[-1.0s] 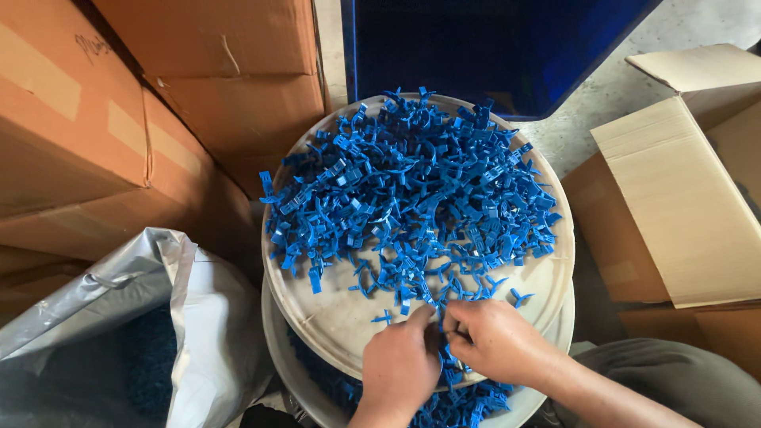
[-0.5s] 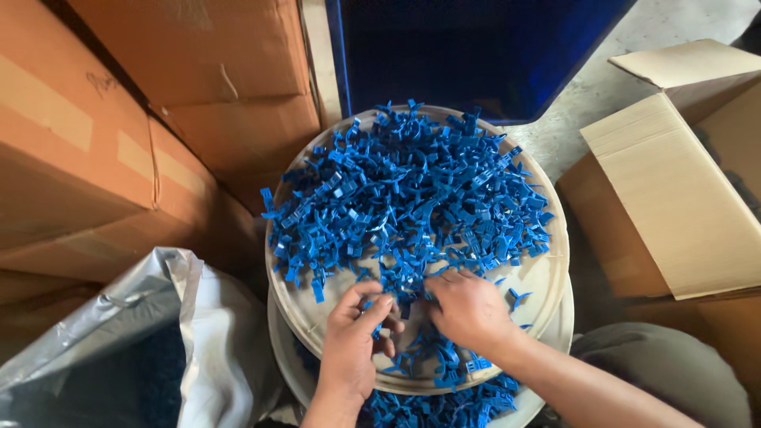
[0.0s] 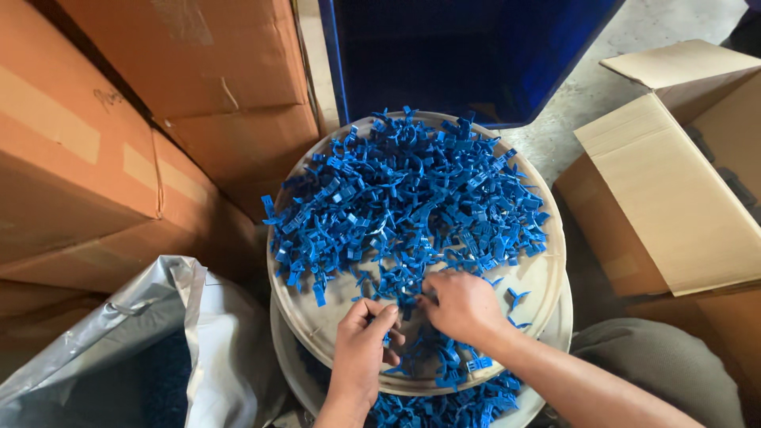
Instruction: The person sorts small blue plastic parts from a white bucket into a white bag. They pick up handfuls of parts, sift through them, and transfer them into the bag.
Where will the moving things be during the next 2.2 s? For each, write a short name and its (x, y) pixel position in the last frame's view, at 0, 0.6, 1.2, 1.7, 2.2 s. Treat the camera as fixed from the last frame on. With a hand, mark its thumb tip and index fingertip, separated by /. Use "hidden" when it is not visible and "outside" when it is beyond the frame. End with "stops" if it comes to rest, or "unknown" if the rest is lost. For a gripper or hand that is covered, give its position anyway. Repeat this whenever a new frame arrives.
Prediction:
handful of small blue plastic parts: (408, 302) (411, 310) (428, 322) (454, 320) (438, 325)
left hand: (392, 307)/(390, 319) (418, 317)/(418, 315) (414, 342)/(411, 312) (422, 326)/(428, 328) (427, 325)/(429, 324)
right hand: (423, 302)/(429, 289) (427, 332)/(429, 322) (439, 343)/(463, 341) (476, 286)/(475, 272) (451, 368)/(454, 351)

